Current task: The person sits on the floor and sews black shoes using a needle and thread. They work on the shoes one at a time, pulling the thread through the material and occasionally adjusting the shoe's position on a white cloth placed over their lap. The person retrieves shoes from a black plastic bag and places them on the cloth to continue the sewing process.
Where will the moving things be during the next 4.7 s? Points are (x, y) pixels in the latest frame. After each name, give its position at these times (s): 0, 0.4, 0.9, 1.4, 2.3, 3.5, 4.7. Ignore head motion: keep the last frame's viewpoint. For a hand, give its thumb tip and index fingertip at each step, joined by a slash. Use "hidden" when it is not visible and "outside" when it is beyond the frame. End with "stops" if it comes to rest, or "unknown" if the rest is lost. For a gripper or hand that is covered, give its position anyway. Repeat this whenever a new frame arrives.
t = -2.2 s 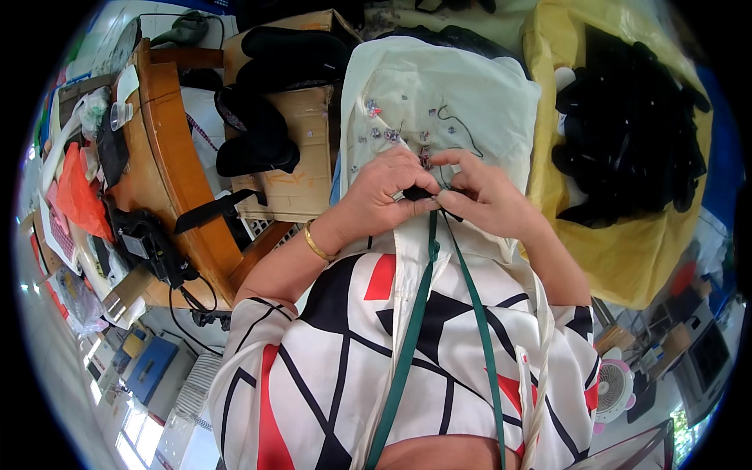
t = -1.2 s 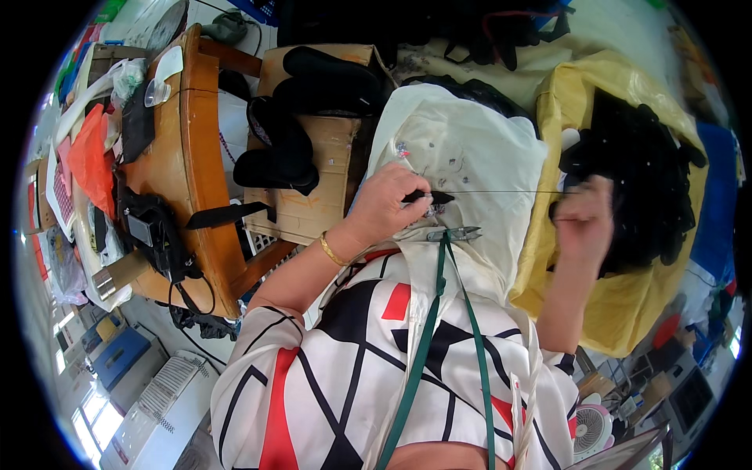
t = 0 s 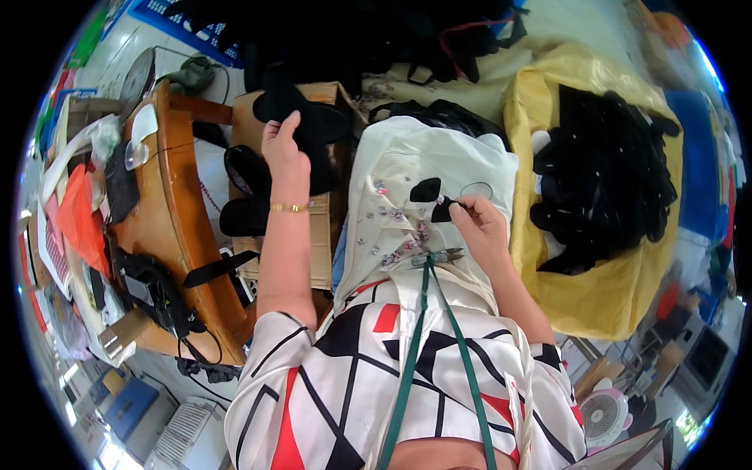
black cloth shoe: (301, 132) (388, 202) (393, 206) (393, 205) (394, 205) (446, 198) (435, 193)
black bow with rhinestone: (443, 209) (414, 211) hidden hidden hidden (448, 225) (430, 239)
needle with black thread: (459, 202) (433, 212) (412, 213) (410, 212) (413, 214) (551, 205) (443, 238)
left hand: (298, 116)/(296, 116) (403, 236)/(398, 226) (396, 208)/(398, 214) (395, 209)/(395, 215) (397, 211)/(401, 214) (447, 229)/(456, 217) (424, 227)/(429, 231)
right hand: (452, 210)/(453, 208) (428, 219)/(428, 216) (421, 223)/(421, 218) (421, 223)/(418, 217) (415, 220)/(417, 215) (572, 201)/(568, 202) (450, 248)/(446, 241)

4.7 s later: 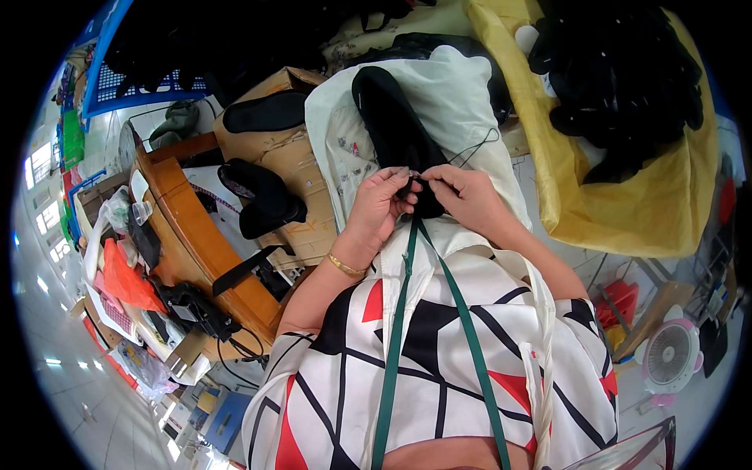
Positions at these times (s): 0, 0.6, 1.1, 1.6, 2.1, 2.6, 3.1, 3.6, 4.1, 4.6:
black bow with rhinestone: (411, 182) (414, 183) (432, 179) (433, 177) (434, 180) (425, 188) (406, 187) (410, 196) (412, 206) (407, 203)
needle with black thread: (423, 176) (423, 174) (450, 165) (451, 163) (450, 162) (435, 164) (417, 171) (415, 159) (613, 150) (417, 189)
left hand: (402, 171)/(410, 173) (406, 171)/(412, 170) (426, 187)/(426, 181) (425, 183)/(425, 176) (429, 188)/(428, 181) (430, 192)/(428, 185) (410, 190)/(408, 183) (413, 203)/(410, 191) (401, 210)/(406, 200) (388, 217)/(401, 205)
right hand: (435, 185)/(430, 178) (435, 185)/(431, 181) (438, 187)/(436, 189) (443, 188)/(433, 181) (438, 190)/(433, 177) (438, 162)/(432, 149) (423, 175)/(421, 165) (420, 159)/(417, 167) (657, 133)/(651, 135) (425, 193)/(420, 188)

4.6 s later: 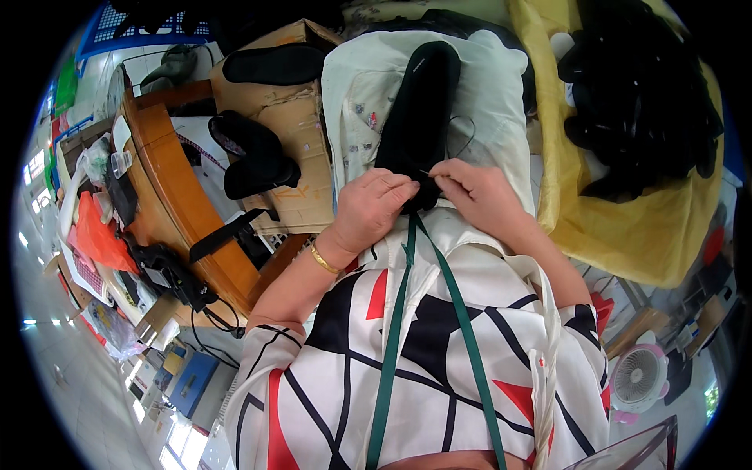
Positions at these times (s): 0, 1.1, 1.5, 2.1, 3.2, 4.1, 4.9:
black cloth shoe: (418, 120) (418, 120) (418, 113) (418, 123) (418, 121) (419, 118) (421, 100)
needle with black thread: (435, 173) (410, 170) (403, 167) (545, 66) (425, 182) (414, 175) (385, 139)
right hand: (443, 180)/(438, 172) (422, 170)/(424, 161) (416, 167)/(414, 161) (602, 51)/(592, 62) (442, 192)/(435, 183) (422, 176)/(429, 170) (388, 136)/(397, 137)

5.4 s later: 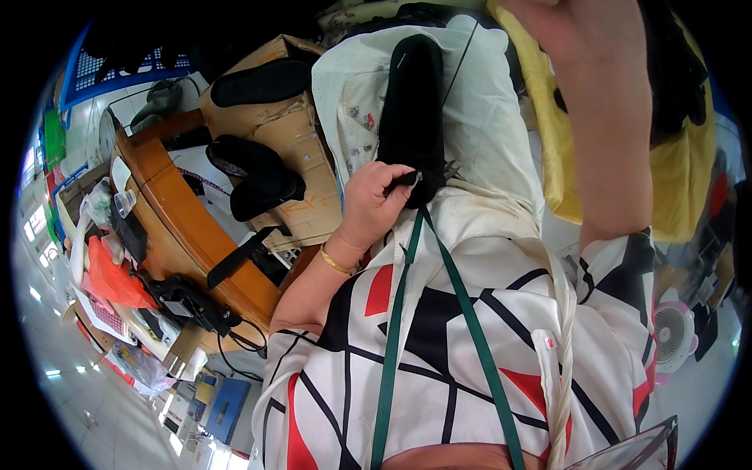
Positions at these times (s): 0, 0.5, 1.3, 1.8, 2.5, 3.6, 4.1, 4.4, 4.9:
black cloth shoe: (412, 117) (413, 116) (409, 102) (355, 139) (367, 134) (371, 135) (369, 133) (368, 133) (376, 141)
black bow with rhinestone: (415, 179) (413, 172) (375, 96) (332, 112) (355, 111) (352, 106) (349, 114) (346, 107) hidden
needle with black thread: (475, 28) (512, 25) (546, 25) (553, 59) (360, 77) (408, 53) (451, 127) (453, 98) (478, 112)
left hand: (406, 187)/(409, 173) (409, 174)/(409, 170) (382, 173)/(363, 172) (318, 69)/(323, 63) (353, 125)/(341, 117) (344, 100)/(339, 119) (336, 105)/(321, 126) (335, 108)/(320, 115) (373, 111)/(339, 111)

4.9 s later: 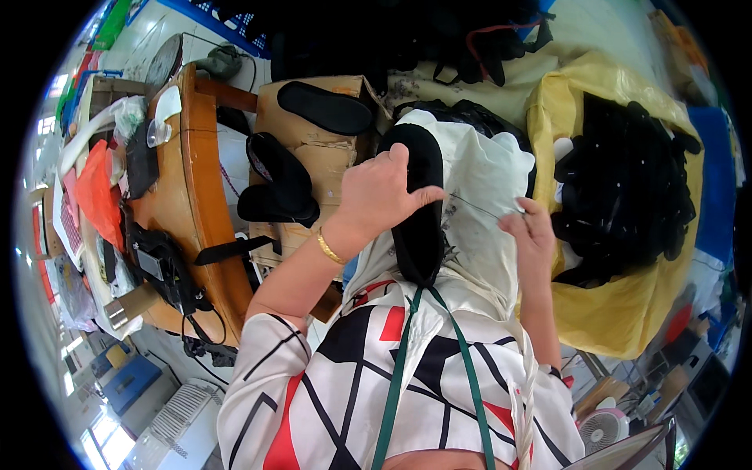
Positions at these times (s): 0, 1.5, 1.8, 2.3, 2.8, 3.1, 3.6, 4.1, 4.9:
black bow with rhinestone: hidden (402, 175) (405, 175) (401, 175) (403, 172) (406, 171) (406, 171) (412, 171) (439, 199)
needle with black thread: (498, 216) (411, 178) (413, 179) (413, 177) (412, 166) (412, 156) (576, 158) (450, 156) (458, 182)
left hand: (427, 185)/(401, 172) (398, 165)/(397, 171) (400, 164)/(398, 170) (399, 163)/(397, 169) (400, 167)/(401, 172) (406, 168)/(404, 175) (407, 164)/(392, 179) (400, 184)/(411, 166) (423, 170)/(433, 154)
right hand: (517, 214)/(515, 207) (419, 191)/(421, 184) (425, 190)/(424, 184) (419, 187)/(421, 182) (420, 171)/(420, 164) (418, 147)/(421, 149) (605, 159)/(601, 161) (452, 160)/(453, 154) (479, 162)/(478, 182)

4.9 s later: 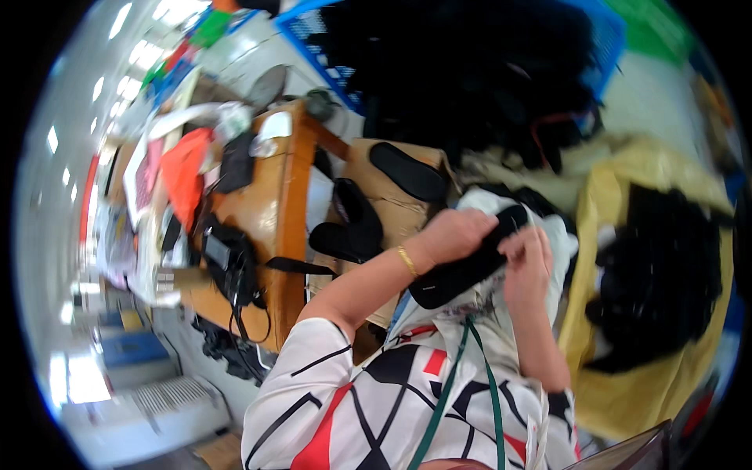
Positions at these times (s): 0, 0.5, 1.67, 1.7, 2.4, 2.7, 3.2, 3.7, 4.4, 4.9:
black cloth shoe: (468, 261) (462, 305) (465, 303) (465, 303) (475, 301) (480, 300) (479, 300) (482, 303) (468, 303) (475, 300)
black bow with rhinestone: (487, 263) (497, 279) (489, 270) stops
needle with black thread: (503, 244) (514, 278) (495, 272) (495, 272) (590, 272) (593, 280) (623, 310) (545, 419) (496, 274) (572, 251)
left hand: (479, 236)/(488, 224) (485, 279)/(500, 272) (484, 275)/(480, 279) (484, 275)/(480, 280) (478, 279)/(474, 284) (488, 278)/(469, 277) (495, 278)/(486, 265) (502, 287)/(487, 287) (490, 270)/(487, 273) (490, 276)/(488, 278)
right hand: (521, 231)/(519, 247) (525, 278)/(522, 285) (506, 279)/(503, 278) (504, 279)/(502, 278) (599, 261)/(596, 262) (608, 270)/(605, 269) (654, 321)/(661, 314) (578, 432)/(564, 438) (507, 281)/(504, 277) (587, 241)/(582, 240)

